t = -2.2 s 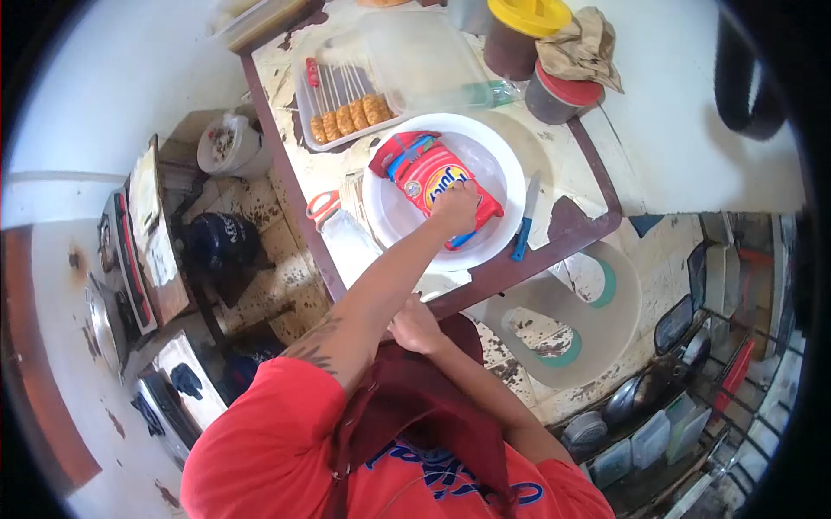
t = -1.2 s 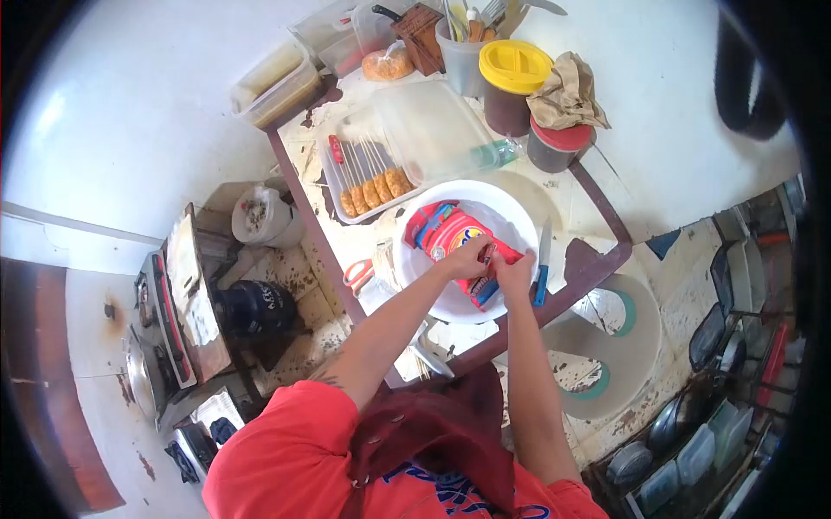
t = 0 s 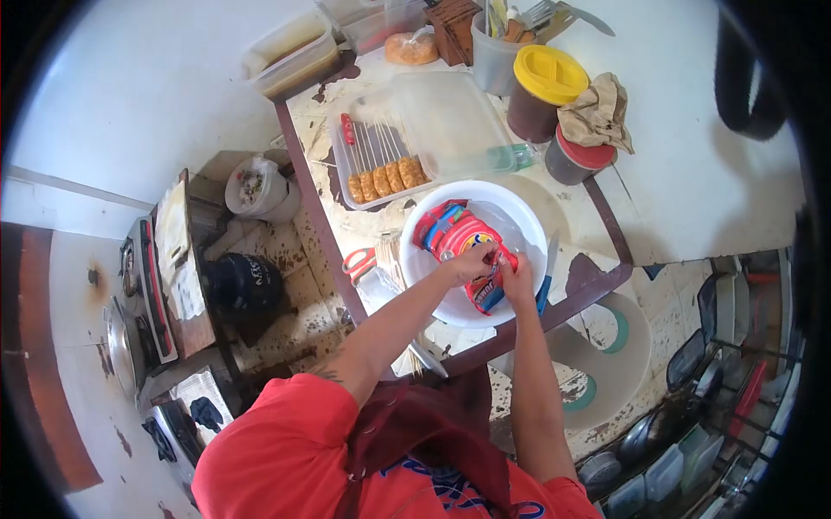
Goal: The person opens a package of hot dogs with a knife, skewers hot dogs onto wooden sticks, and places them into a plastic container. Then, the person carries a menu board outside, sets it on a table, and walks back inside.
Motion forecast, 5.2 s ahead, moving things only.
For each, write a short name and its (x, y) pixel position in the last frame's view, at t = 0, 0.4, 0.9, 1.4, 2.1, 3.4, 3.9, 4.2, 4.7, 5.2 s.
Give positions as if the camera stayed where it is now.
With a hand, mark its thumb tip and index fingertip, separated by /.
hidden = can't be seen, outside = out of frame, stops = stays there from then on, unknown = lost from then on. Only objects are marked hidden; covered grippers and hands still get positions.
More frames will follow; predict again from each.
red hot dog: hidden (493, 254) (386, 274) (329, 306) (336, 312) (316, 344) (341, 363) (366, 376) (361, 387) (355, 373)
steel cleaver: (384, 298) (384, 298) (403, 321) (367, 323) (315, 323) (356, 316) stops
wooden skewer: hidden hidden hidden hidden hidden (433, 376) (475, 476) (401, 443) stops
left hand: (491, 273)/(503, 252) (488, 261)/(484, 243) (376, 243)/(380, 236) (311, 282)/(324, 286) (312, 283)/(325, 284) (302, 316)/(311, 320) (325, 333)/(333, 339) (341, 350)/(350, 356) (336, 359)/(345, 365) (316, 352)/(330, 359)
right hand: (501, 258)/(507, 258) (505, 258)/(512, 254) (417, 352)/(417, 332) (384, 371)/(391, 376) (333, 370)/(344, 367) (438, 394)/(444, 398) (547, 479)/(549, 472) (381, 439)/(383, 432) (375, 416)/(375, 415) (380, 408)/(381, 411)

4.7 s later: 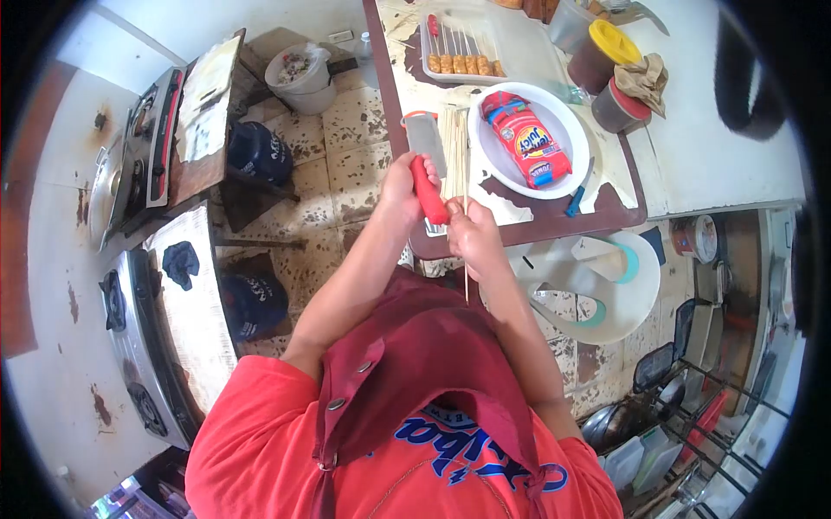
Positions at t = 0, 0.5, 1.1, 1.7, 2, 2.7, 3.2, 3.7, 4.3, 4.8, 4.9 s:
red hot dog: (427, 189) (433, 164) (428, 152) (425, 157) (427, 155) (441, 154) (438, 138) (457, 140) (455, 151) (399, 125) (373, 126)
wooden skewer: (466, 257) (479, 239) (481, 196) (450, 198) (450, 202) (475, 265) (450, 197) (460, 195) (457, 197) (388, 200) (365, 195)
left hand: (412, 152)/(422, 157) (399, 131)/(415, 139) (407, 119)/(421, 129) (408, 120)/(412, 128) (413, 110)/(414, 119) (436, 113)/(435, 120) (424, 90)/(435, 96) (447, 89)/(457, 96) (448, 102)/(457, 110) (408, 146)/(410, 148) (380, 146)/(380, 148)
right hand: (449, 207)/(445, 212) (465, 190)/(461, 199) (480, 210)/(479, 193) (462, 219)/(458, 213) (460, 217)/(456, 218) (451, 203)/(445, 206) (460, 218)/(456, 216) (460, 203)/(457, 202) (454, 186)/(449, 198) (411, 188)/(413, 177) (419, 183)/(427, 164)

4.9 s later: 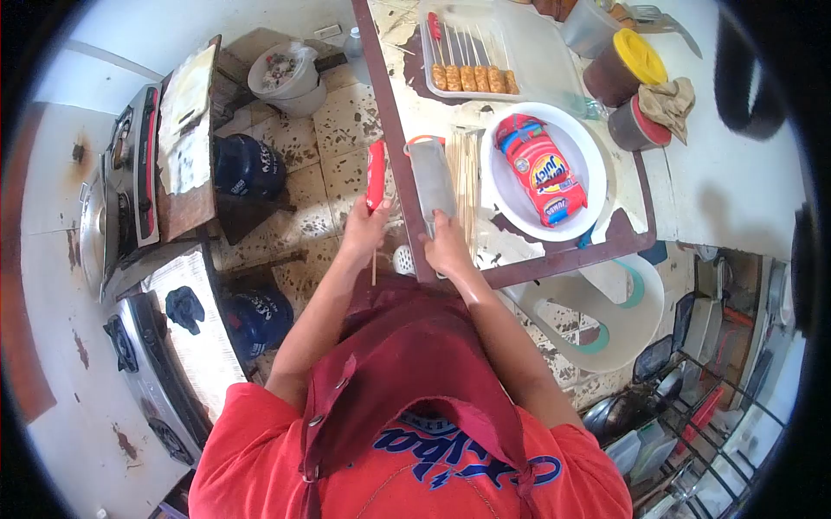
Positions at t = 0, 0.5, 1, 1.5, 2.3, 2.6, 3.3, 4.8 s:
red hot dog: (377, 175) (354, 168) (369, 150) (406, 148) (402, 172) (413, 164) (439, 93) (466, 12)
steel cleaver: (432, 186) (335, 128) (361, 124) (444, 104) (447, 157) (467, 143) (541, 140) (490, 143)
wooden skewer: (374, 257) hidden hidden hidden hidden hidden (415, 126) (466, 35)
left hand: (387, 201)/(387, 200) (357, 186)/(368, 190) (375, 162)/(382, 179) (390, 172)/(395, 186) (403, 190)/(396, 190) (403, 188)/(402, 188) (415, 132)/(412, 140) (451, 42)/(447, 44)
right hand: (430, 234)/(437, 211) (421, 190)/(417, 202) (441, 192)/(441, 194) (487, 170)/(481, 165) (474, 212)/(469, 208) (494, 198)/(485, 190) (532, 234)/(535, 234) (470, 244)/(475, 221)

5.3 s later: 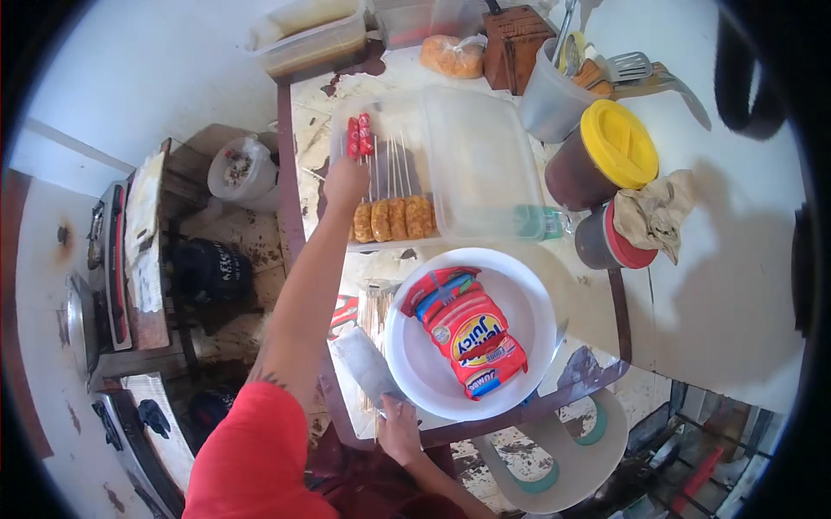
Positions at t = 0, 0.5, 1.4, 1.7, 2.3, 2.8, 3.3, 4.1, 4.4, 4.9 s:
red hot dog: (365, 134) (332, 156) hidden hidden hidden hidden hidden hidden hidden hidden
steel cleaver: (367, 368) (362, 396) hidden hidden hidden hidden hidden hidden hidden hidden
wooden skewer: (367, 171) (342, 201) hidden hidden hidden hidden hidden hidden hidden hidden
left hand: (356, 168)/(353, 171) (316, 488)/(312, 483) outside outside outside outside (156, 516)/(157, 515) (116, 463)/(119, 464) (89, 431)/(91, 430) (80, 421)/(82, 422)
right hand: (381, 419)/(386, 397) (373, 461)/(371, 439) outside outside outside (157, 518)/(157, 518) (129, 480)/(130, 478) (82, 425)/(83, 424) (86, 401)/(87, 399) (71, 387)/(72, 386)

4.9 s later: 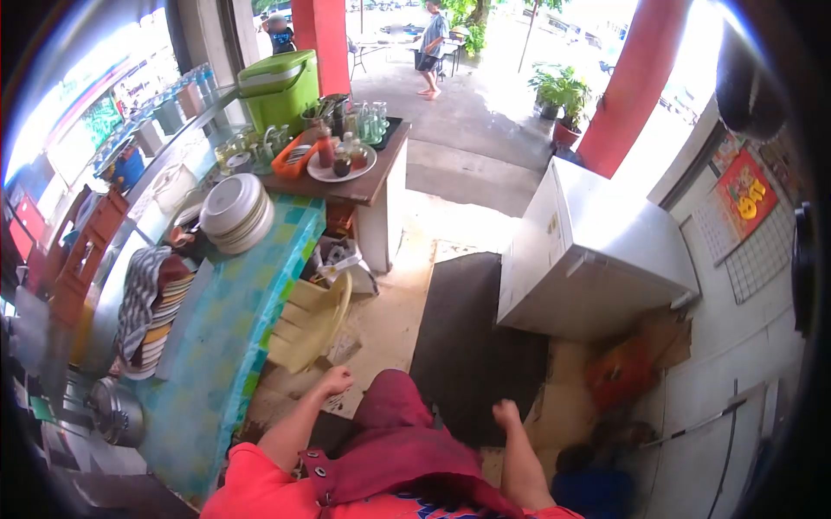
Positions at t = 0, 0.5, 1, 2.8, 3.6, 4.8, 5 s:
left hand: (355, 381)/(351, 375) (437, 241)/(432, 235) (450, 285)/(434, 294) outside unknown
right hand: (494, 409)/(495, 411) (516, 320)/(517, 321) (498, 242)/(500, 245) outside outside outside outside

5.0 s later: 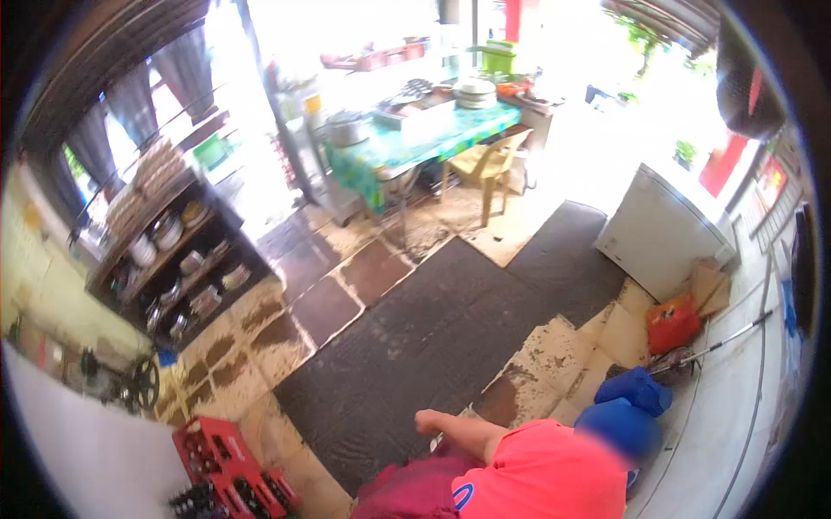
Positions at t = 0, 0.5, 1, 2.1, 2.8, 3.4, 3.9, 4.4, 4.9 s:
price list menu board: hidden (267, 158) (520, 100) (615, 91) (630, 90) (645, 101) (643, 99) (628, 87) (631, 85)
left hand: (235, 448)/(225, 439) (374, 214)/(354, 215) (522, 110)/(513, 111) (607, 86)/(604, 87) (621, 85)/(621, 84) (607, 102)/(605, 103) (635, 98)/(637, 99) (632, 96)/(628, 92) (631, 91)/(628, 87)
right hand: (423, 430)/(422, 428) (521, 282)/(519, 283) (614, 336)/(614, 343) (625, 94)/(623, 98) (633, 95)/(636, 98) (645, 102)/(652, 106) (644, 102)/(651, 104) (630, 89)/(635, 89) (632, 86)/(634, 88)

